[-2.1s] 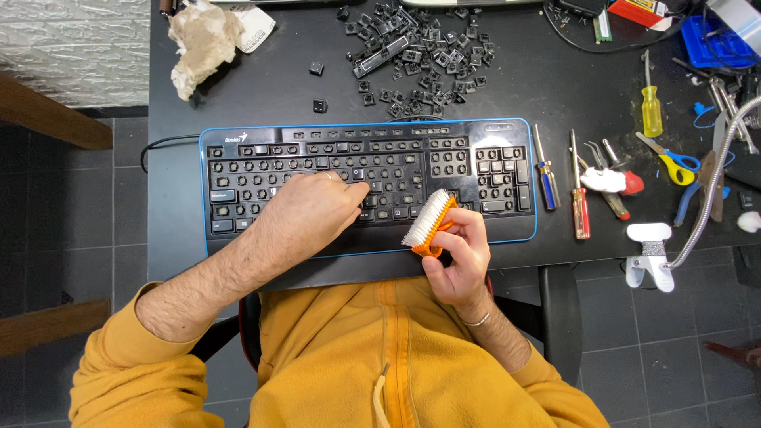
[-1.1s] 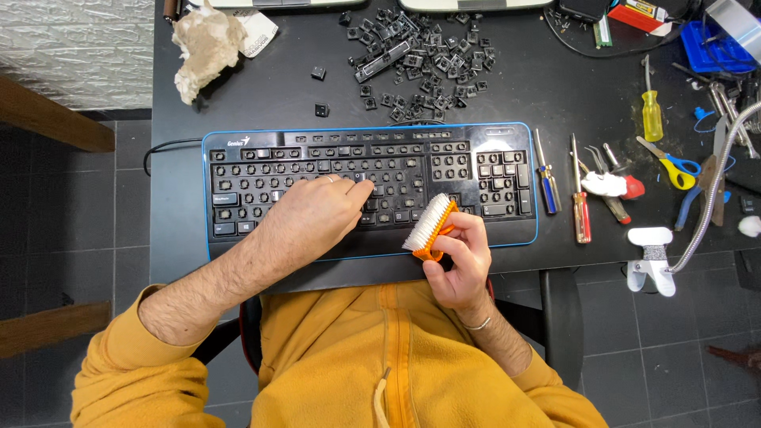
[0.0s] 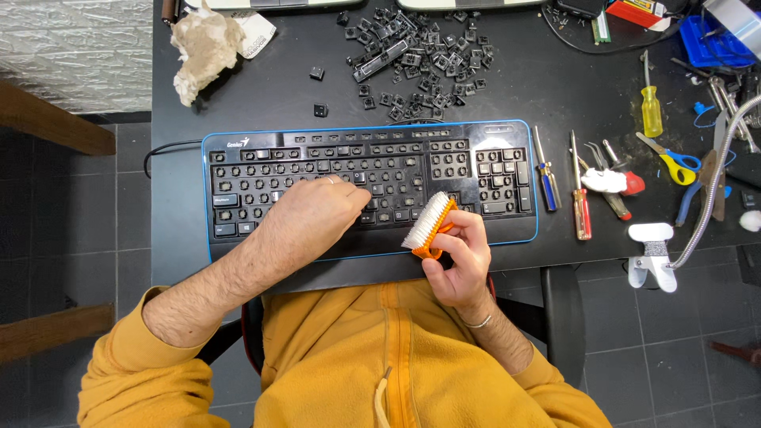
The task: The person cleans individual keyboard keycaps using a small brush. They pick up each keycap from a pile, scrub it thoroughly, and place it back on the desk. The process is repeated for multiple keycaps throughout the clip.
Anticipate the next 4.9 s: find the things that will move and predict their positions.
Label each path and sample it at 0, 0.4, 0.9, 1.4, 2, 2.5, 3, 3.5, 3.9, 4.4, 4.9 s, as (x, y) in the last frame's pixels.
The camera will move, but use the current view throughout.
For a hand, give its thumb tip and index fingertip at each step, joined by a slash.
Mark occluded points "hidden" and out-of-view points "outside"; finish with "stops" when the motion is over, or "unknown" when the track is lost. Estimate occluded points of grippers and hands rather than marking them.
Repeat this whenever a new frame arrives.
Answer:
left hand: (355, 212)/(356, 206) (356, 212)/(352, 208) (356, 211)/(351, 205) (362, 209)/(356, 211) (362, 211)/(353, 213) (362, 204)/(359, 196) (367, 207)/(353, 192) (368, 202)/(355, 189) (369, 109)/(377, 110) (407, 60)/(419, 49) (406, 53)/(424, 52)

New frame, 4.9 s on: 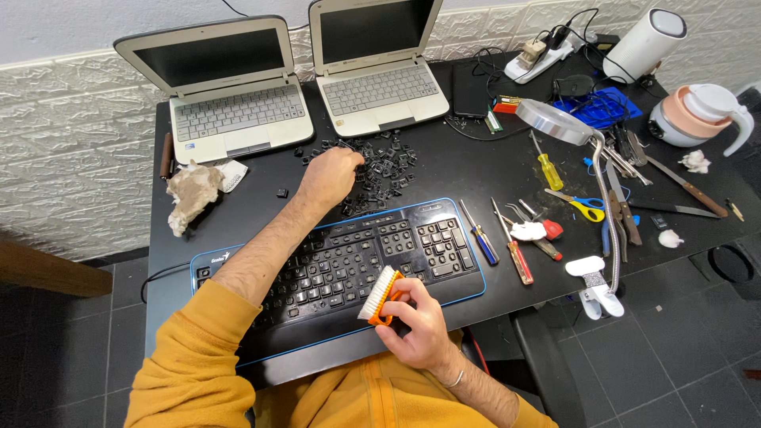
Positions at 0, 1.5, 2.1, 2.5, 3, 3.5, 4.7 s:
orange brush with white bristles: (380, 296) (371, 308) (375, 283) (362, 302) (373, 290) (366, 294) (365, 298)
left hand: (346, 169)/(360, 165) (359, 292)/(363, 281) (354, 298)/(359, 287) (345, 275)/(350, 258) (344, 281)/(349, 266) (349, 291)/(353, 276) (352, 303)/(355, 284)
right hand: (377, 324)/(382, 312) (368, 338)/(374, 322) (362, 317)/(368, 306) (356, 329)/(370, 311) (366, 298)/(377, 295) (371, 324)/(377, 306) (368, 327)/(377, 313)

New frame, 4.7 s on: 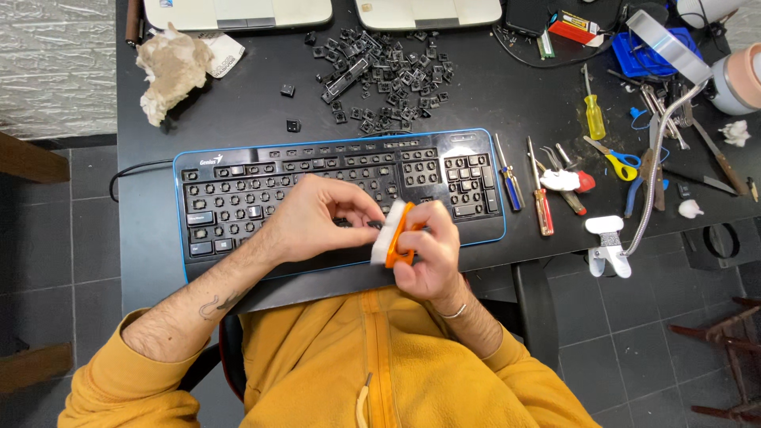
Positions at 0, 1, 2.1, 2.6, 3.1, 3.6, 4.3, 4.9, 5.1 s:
orange brush with white bristles: (394, 234) (398, 221) (396, 236) (393, 223) (406, 219) (395, 228) (396, 233) (396, 229) (404, 214)
left hand: (378, 238)/(384, 217) (379, 233)/(383, 212) (382, 229)/(387, 215) (377, 226)/(383, 212) (377, 216)/(384, 206) (380, 230)/(386, 211) stops
right hand: (398, 267)/(403, 251) (392, 252)/(402, 244) (401, 269)/(405, 256) (392, 255)/(401, 246) (408, 248)/(413, 241) (388, 257)/(399, 249) (389, 260)/(400, 252) (390, 264)/(402, 254) (392, 245)/(406, 242)

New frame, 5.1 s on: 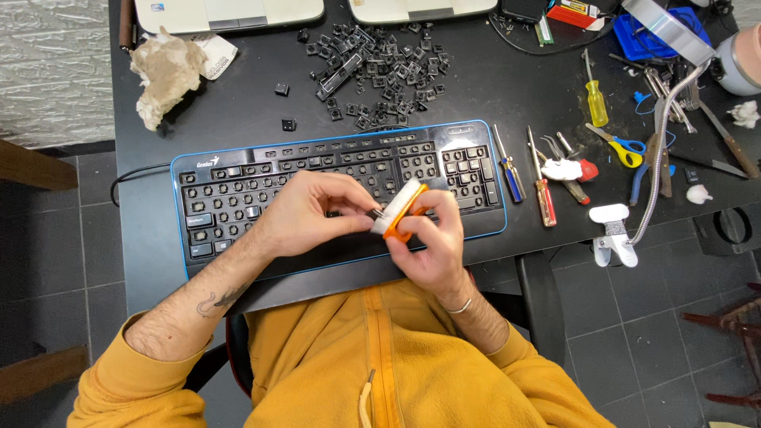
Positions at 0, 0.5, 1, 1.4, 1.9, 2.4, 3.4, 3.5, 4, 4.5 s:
orange brush with white bristles: (401, 209) (406, 209) (392, 225) (408, 213) (403, 212) (397, 213) (407, 232) (402, 228) (411, 214) (421, 217)
black keycap: (375, 214) (376, 212) (371, 207) (370, 203) (376, 206) (372, 220) (386, 218) (385, 223) (382, 227) (379, 227)
left hand: (374, 225)/(381, 206) (375, 220)/(382, 206) (371, 218)/(376, 201) (368, 210)/(375, 190) (369, 211)/(377, 199) (373, 225)/(383, 201) (378, 221)/(384, 206) (381, 228)/(387, 215) (380, 234)/(382, 220) (377, 234)/(379, 220)
right hand: (389, 241)/(404, 237) (399, 235)/(411, 234) (391, 245)/(403, 242) (406, 235)/(415, 235) (401, 231)/(409, 233) (395, 240)/(403, 236) (407, 268)/(415, 252) (403, 262)/(411, 248) (403, 247)/(414, 240) (413, 252)/(423, 241)

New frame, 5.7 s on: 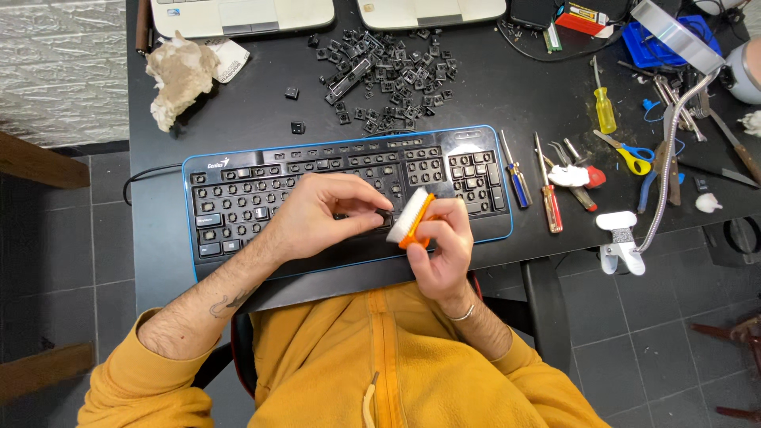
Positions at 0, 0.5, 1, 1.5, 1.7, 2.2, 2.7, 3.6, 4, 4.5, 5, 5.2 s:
orange brush with white bristles: (411, 219) (408, 220) (397, 223) (399, 230) (404, 219) (414, 213) (412, 230) (420, 209) (422, 226) (412, 237) stops
black keycap: (385, 214) (376, 203) (377, 207) (378, 208) (376, 220) (385, 235) (385, 224) (386, 228) (372, 204) (357, 203) (210, 210) (197, 210)
left hand: (382, 222)/(392, 203) (377, 213)/(382, 193) (378, 214)/(382, 195) (380, 216)/(385, 197) (381, 225)/(386, 208) (387, 240)/(391, 222) (384, 233)/(388, 216) (383, 236)/(391, 206) (371, 210)/(376, 194) (356, 209)/(366, 200) (217, 220)/(216, 205) (202, 216)/(201, 204)
right hand: (411, 246)/(417, 242) (406, 247)/(413, 244) (387, 255)/(396, 243) (390, 266)/(399, 250) (390, 256)/(401, 243) (407, 245)/(416, 236) (409, 255)/(417, 248) (408, 235)/(419, 232) (420, 247)/(429, 244) (406, 264)/(418, 256) stops

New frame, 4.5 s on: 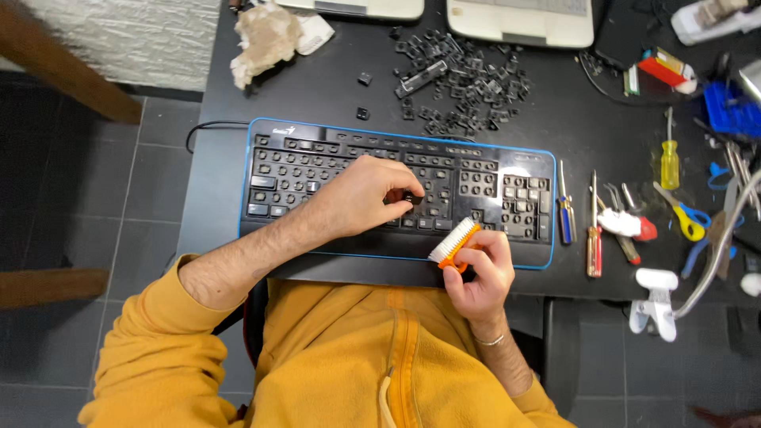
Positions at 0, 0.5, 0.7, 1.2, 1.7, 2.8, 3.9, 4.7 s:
black keycap: (411, 199) (275, 172) (261, 169) (264, 174) (264, 171) (267, 171) (265, 168) hidden
left hand: (409, 204)/(422, 197) (279, 183)/(281, 169) (264, 176)/(266, 164) (269, 180)/(270, 168) (267, 177)/(273, 165) (264, 176)/(267, 167) (270, 169)/(258, 167) (314, 259)/(330, 178)

